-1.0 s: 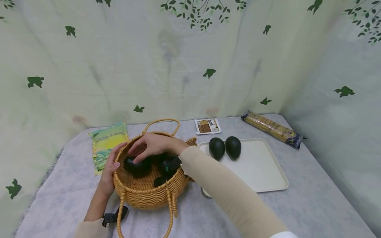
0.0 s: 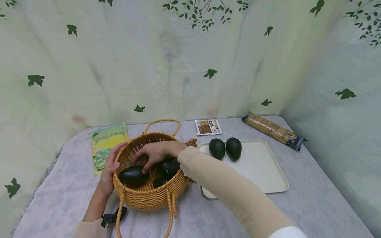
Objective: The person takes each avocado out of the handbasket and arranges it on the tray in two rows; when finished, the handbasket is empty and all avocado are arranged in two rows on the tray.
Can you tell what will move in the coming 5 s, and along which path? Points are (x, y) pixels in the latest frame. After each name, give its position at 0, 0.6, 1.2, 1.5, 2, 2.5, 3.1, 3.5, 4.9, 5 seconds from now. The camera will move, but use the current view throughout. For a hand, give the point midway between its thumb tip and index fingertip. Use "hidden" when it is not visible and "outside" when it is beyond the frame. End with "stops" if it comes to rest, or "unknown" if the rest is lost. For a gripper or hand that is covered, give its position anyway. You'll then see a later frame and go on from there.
dark green avocado: (133, 176) (140, 184) (141, 184) (139, 181) (137, 170) (140, 164) (150, 165) (158, 163) (197, 158) (202, 158)
right hand: (131, 169) (134, 177) (134, 180) (130, 179) (125, 166) (129, 158) (142, 157) (151, 152) (193, 147) (198, 147)

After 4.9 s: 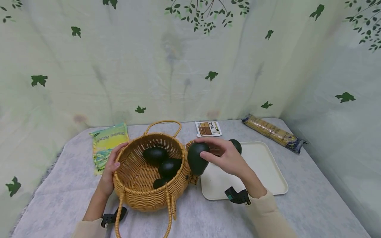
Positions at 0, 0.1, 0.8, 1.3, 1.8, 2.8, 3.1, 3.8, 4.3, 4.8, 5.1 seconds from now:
dark green avocado: (198, 159) (202, 159) (227, 148) (239, 145) (251, 142) (253, 148) (248, 146) (247, 147) (244, 147) (237, 147) (237, 147)
dark green avocado: (217, 150) (217, 150) (217, 150) (217, 150) (217, 150) (217, 150) (217, 150) (214, 149) (210, 150) (206, 149) (204, 149)
dark green avocado: (235, 147) (235, 147) (235, 147) (235, 147) (235, 147) (235, 147) (235, 147) (233, 149) (226, 148) (221, 148) (220, 150)
right hand: (193, 148) (199, 148) (220, 141) (232, 136) (245, 133) (248, 138) (245, 139) (245, 141) (238, 142) (233, 143) (234, 142)

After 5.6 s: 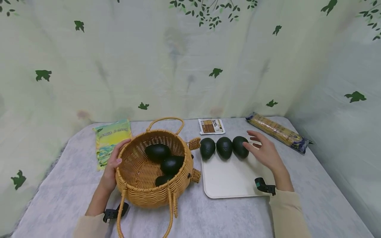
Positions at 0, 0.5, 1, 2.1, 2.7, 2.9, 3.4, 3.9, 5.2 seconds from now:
dark green avocado: (158, 152) (158, 152) (158, 152) (158, 152) (158, 152) (158, 152) (157, 156) (151, 162) (148, 166)
right hand: (239, 138) (221, 129) (187, 131) (145, 146) (132, 146) (132, 148) (136, 151) (143, 159) (136, 163)

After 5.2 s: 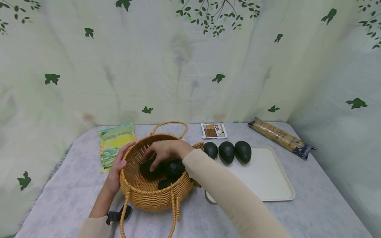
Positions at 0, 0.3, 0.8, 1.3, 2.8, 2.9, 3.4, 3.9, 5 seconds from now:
dark green avocado: (152, 169) (151, 169) (150, 169) (145, 159) (162, 152) (165, 152) (176, 154) (190, 152) (210, 155)
right hand: (140, 166) (141, 167) (140, 167) (134, 156) (157, 149) (159, 149) (173, 152) (187, 151) (206, 155)

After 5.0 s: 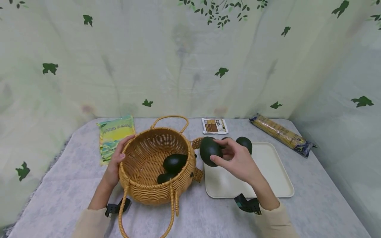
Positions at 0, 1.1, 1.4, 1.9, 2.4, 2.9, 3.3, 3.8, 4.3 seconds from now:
dark green avocado: (211, 151) (216, 183) (216, 186) (217, 179) (217, 177) (216, 183) stops
right hand: (207, 151) (207, 170) (204, 174) (205, 173) (206, 171) (208, 165) (205, 154) (186, 145) (166, 141)

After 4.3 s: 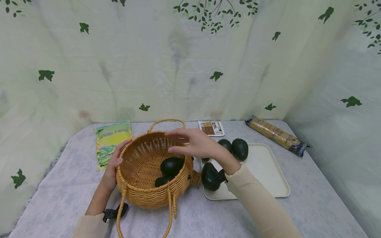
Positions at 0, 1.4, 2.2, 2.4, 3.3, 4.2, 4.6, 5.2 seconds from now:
dark green avocado: (172, 166) (172, 166) (172, 166) (172, 166) (166, 169) (161, 170) (156, 169) (148, 162)
right hand: (163, 144) (145, 159) (140, 157) (141, 156) (141, 162) (146, 169) (143, 166) (136, 158)

